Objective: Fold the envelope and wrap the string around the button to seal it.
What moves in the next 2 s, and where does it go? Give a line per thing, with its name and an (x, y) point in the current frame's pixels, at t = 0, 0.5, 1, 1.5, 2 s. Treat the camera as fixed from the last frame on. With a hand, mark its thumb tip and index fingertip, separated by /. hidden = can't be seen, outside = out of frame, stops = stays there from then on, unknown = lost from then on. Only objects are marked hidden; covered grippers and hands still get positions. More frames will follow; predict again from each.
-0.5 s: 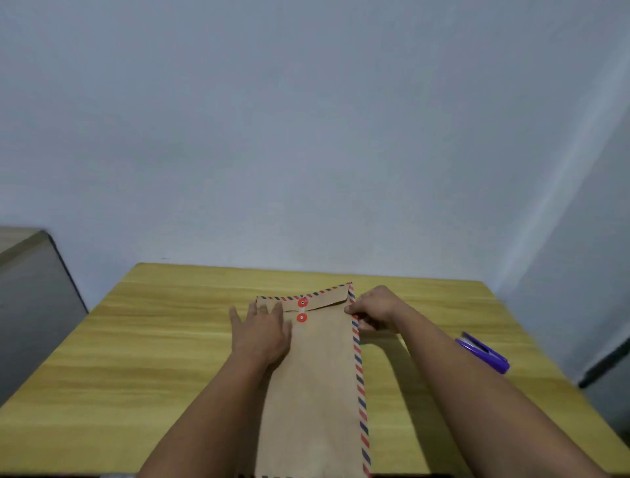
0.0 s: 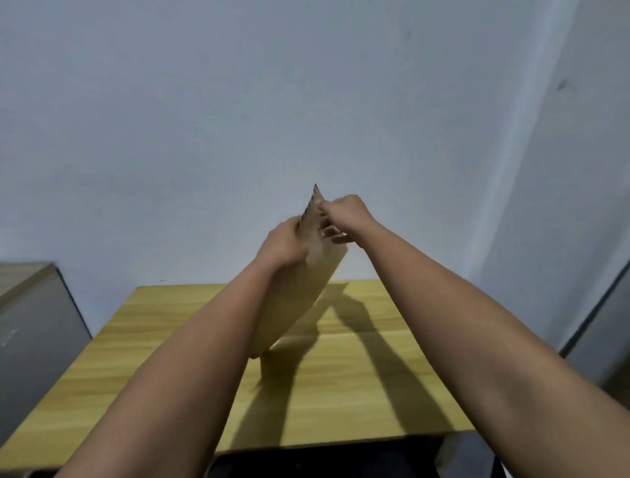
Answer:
brown airmail envelope: (300, 274) (302, 296) (310, 356) (307, 344) (305, 336)
left hand: (301, 243)/(309, 225) (270, 259)/(272, 242) (302, 342)/(292, 322) (297, 329)/(289, 311) (296, 322)/(288, 306)
right hand: (319, 205)/(320, 219) (346, 274)/(360, 259) (324, 334)/(339, 319) (314, 324)/(326, 308) (313, 317)/(324, 302)

